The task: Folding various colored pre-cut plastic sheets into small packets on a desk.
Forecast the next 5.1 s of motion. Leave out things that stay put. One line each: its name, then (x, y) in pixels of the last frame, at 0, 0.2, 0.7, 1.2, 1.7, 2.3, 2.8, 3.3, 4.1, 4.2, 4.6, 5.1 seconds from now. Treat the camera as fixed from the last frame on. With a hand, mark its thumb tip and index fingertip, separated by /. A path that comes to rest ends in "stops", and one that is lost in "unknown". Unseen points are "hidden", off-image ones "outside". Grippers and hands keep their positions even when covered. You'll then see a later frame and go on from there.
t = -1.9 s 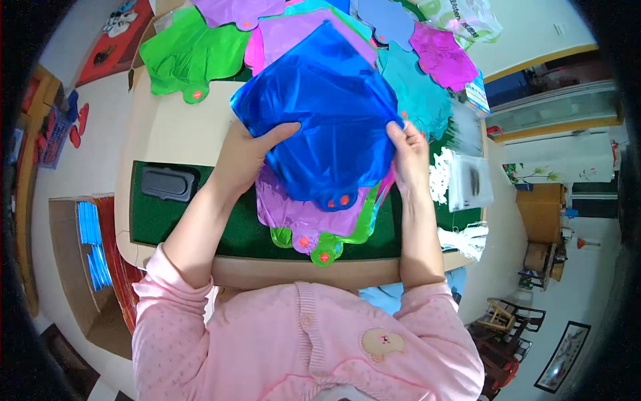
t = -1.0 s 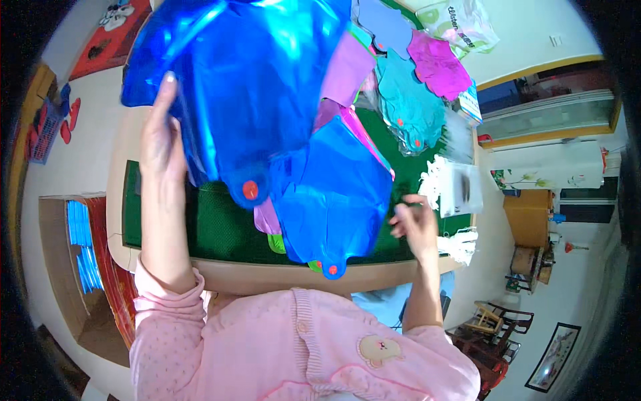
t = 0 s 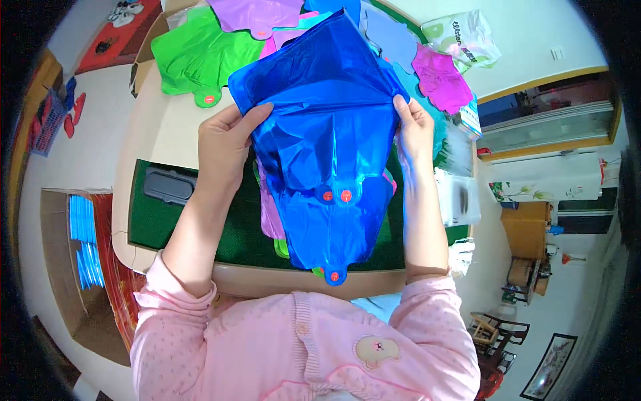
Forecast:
dark blue foil sheet: (330, 229) (330, 229) (330, 229) (330, 229) (330, 229) (330, 229) (348, 225) (356, 226) (355, 226) (355, 227) (356, 230) (364, 234)
dark blue foil sheet: (322, 108) (359, 101) (339, 71) (332, 69) (320, 65) stops
bunch of dark blue foil sheets: (312, 112) (267, 125) (204, 77) (291, 78) (350, 12) (355, 19) stops
stack of multicolored foil sheets: (270, 216) (270, 216) (270, 216) (270, 216) (270, 216) (270, 216) (335, 198) (338, 197) (339, 188) (338, 189) (339, 195) (339, 185)
green foil sheet: (282, 248) (282, 248) (282, 248) (282, 248) (282, 248) (282, 248) (294, 262) (303, 267) (292, 219) (291, 220) (298, 231) (307, 244)
left hand: (266, 108)/(268, 99) (216, 94)/(223, 89) (125, 90)/(142, 78) (227, 77)/(240, 73) (269, 106)/(263, 84) (288, 129)/(299, 112) (304, 187)/(311, 166) (318, 194)/(323, 182) (299, 161)/(297, 147) (300, 162)/(299, 147) (320, 178)/(320, 164) (329, 205)/(315, 196)
right hand: (399, 99)/(391, 108) (418, 91)/(409, 95) (381, 69)/(379, 77) (349, 111)/(339, 95) (368, 32)/(368, 31) (365, 138)/(365, 120) (370, 194)/(379, 177) (379, 192)/(391, 183) (378, 196)/(391, 183) (377, 198)/(390, 183) (376, 204)/(387, 194) (384, 204)/(394, 202)

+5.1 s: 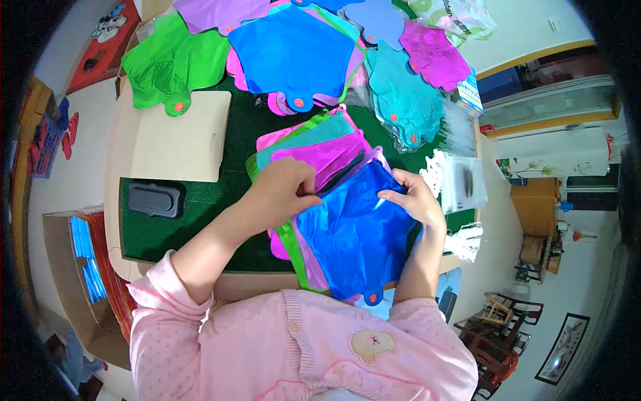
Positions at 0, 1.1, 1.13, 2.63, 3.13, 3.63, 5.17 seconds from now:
dark blue foil sheet: (356, 231) (356, 221) (356, 220) (351, 222) (351, 222) (349, 225) (345, 216)
green foil sheet: (293, 246) (287, 169) (282, 168) (403, 95) (404, 96) (398, 97) (398, 97)
left hand: (316, 202)/(300, 193) (266, 134)/(262, 133) (263, 132)/(259, 131) (293, 135)/(297, 123) (292, 148)/(295, 136) (301, 189)/(314, 167) (299, 167)/(302, 144)
right hand: (379, 195)/(390, 191) (381, 189)/(385, 188) (381, 188)/(385, 187) (431, 126)/(423, 116) (437, 120)/(434, 115) (379, 188)/(387, 179) (380, 182)/(385, 179)

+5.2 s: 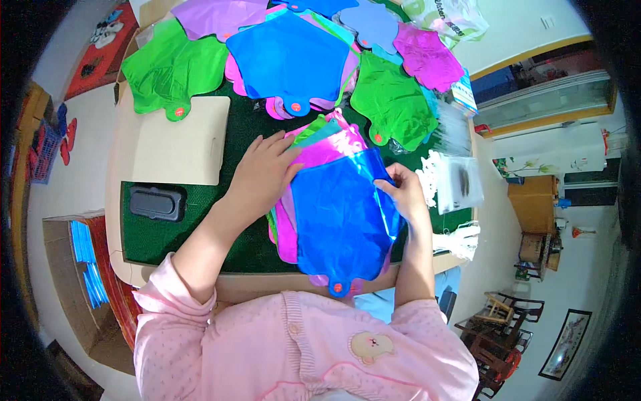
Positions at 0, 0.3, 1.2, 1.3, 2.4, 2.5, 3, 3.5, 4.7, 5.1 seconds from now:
dark blue foil sheet: (344, 217) (334, 212) (312, 216) stops
stack of multicolored foil sheets: (325, 190) (326, 195) (317, 221) stops
bunch of pale blue foil sheets: (372, 24) (372, 24) (364, 19) (386, 20) (318, 97) (315, 97) (322, 100) (313, 92) (221, 48) (269, 86)
pale blue foil sheet: hidden hidden hidden hidden (322, 96) (319, 96) (326, 100) (323, 89) (330, 54) hidden
pale blue foil sheet: hidden hidden hidden hidden (320, 96) (314, 97) (323, 100) (313, 92) (214, 46) (262, 85)
left hand: (297, 170)/(300, 148) (293, 177)/(299, 152) (293, 179)/(297, 155) (302, 178)/(306, 154) (296, 149)/(284, 129) (296, 150)/(285, 131) (299, 142)/(301, 137) (289, 131)/(297, 137) (181, 89)/(194, 77) (226, 99)/(241, 86)
right hand: (376, 183)/(381, 181) (367, 178)/(375, 172) (371, 37)/(373, 35) (404, 28)/(403, 30) (448, 105)/(415, 90) (443, 104)/(414, 90) (404, 105)/(403, 105) (386, 111)/(390, 117) (368, 59)/(364, 64) (342, 60)/(345, 63)

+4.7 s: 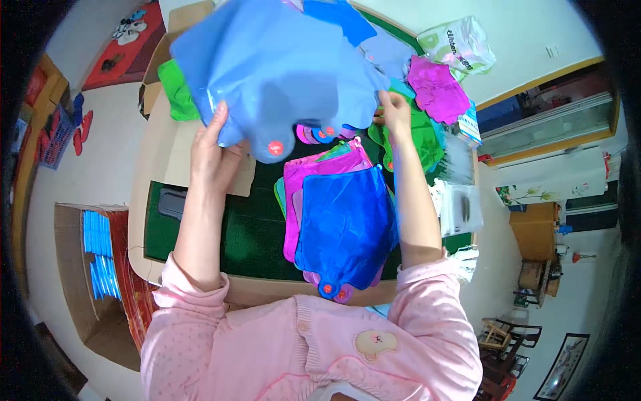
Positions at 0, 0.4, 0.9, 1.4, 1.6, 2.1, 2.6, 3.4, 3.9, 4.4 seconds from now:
bunch of pale blue foil sheets: (262, 72) (309, 114) (324, 103) (318, 112) (319, 114) (275, 102) (306, 109) (380, 58) (417, 31) (384, 46)
pale blue foil sheet: (353, 85) hidden hidden hidden hidden (322, 56) (322, 56) (322, 56) (322, 56) (330, 57)
pale blue foil sheet: (262, 72) (308, 115) (323, 104) (322, 110) (331, 110) (410, 130) (415, 143) stops
left hand: (222, 104)/(232, 94) (264, 120)/(276, 110) (276, 127)/(284, 113) (272, 122)/(278, 113) (277, 125)/(284, 118) (228, 108)/(241, 96) (248, 116)/(264, 104) (280, 129)/(289, 115) (284, 132)/(292, 120) (323, 214)/(337, 185)
right hand: (386, 92)/(381, 96) (365, 94)/(366, 95) (361, 99)/(353, 96) (377, 101)/(373, 107) (389, 94)/(379, 105) (437, 148)/(437, 144) (384, 151)/(363, 146) (400, 73)/(401, 69) (427, 44)/(434, 40) (339, 88)/(340, 71)

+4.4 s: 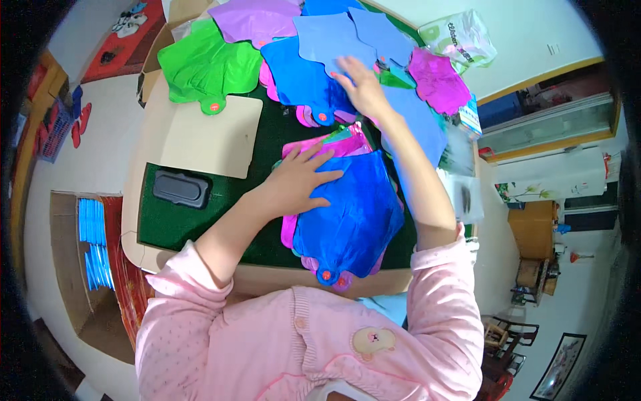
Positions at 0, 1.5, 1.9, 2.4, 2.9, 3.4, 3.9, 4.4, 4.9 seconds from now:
dark blue foil sheet: (349, 213) (351, 217) (357, 202) (356, 205) (355, 202) (356, 206) (350, 213) (358, 194) (347, 196)
pale blue foil sheet: (333, 42) (327, 55) stops
left hand: (324, 200)/(338, 171) (314, 159)/(312, 135) (312, 160)/(309, 136) (313, 168)/(309, 148) (310, 150)/(309, 144) (315, 156)/(313, 153) (318, 152)/(313, 148) (318, 154)/(311, 148) (307, 155)/(305, 143)
right hand: (341, 76)/(342, 60) (370, 162)/(374, 159) (370, 163)/(370, 150) (368, 166)/(371, 150) (364, 174)/(373, 158) (359, 177)/(370, 156) (358, 175)/(367, 167) (376, 166)/(380, 166) (363, 169)/(375, 149)

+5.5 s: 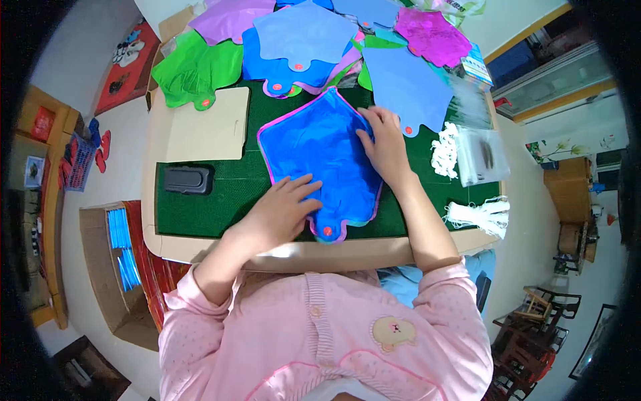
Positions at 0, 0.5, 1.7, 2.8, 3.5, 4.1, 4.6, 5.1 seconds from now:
dark blue foil sheet: (322, 160) (323, 120) (321, 155) (319, 155) (328, 161) stops
left hand: (302, 219)/(321, 198) (306, 161)/(304, 154) (304, 219)/(311, 204) (305, 230)/(302, 223) (290, 129)/(283, 111) (312, 107)/(304, 91) (317, 100)/(313, 93) (304, 227)/(302, 224)
right hand: (362, 130)/(363, 110) (354, 156)/(355, 147) (356, 141)/(357, 140) (352, 187)/(356, 183) (349, 112)/(355, 99) (344, 103)/(347, 97) (339, 98)/(340, 92) (360, 214)/(364, 214)

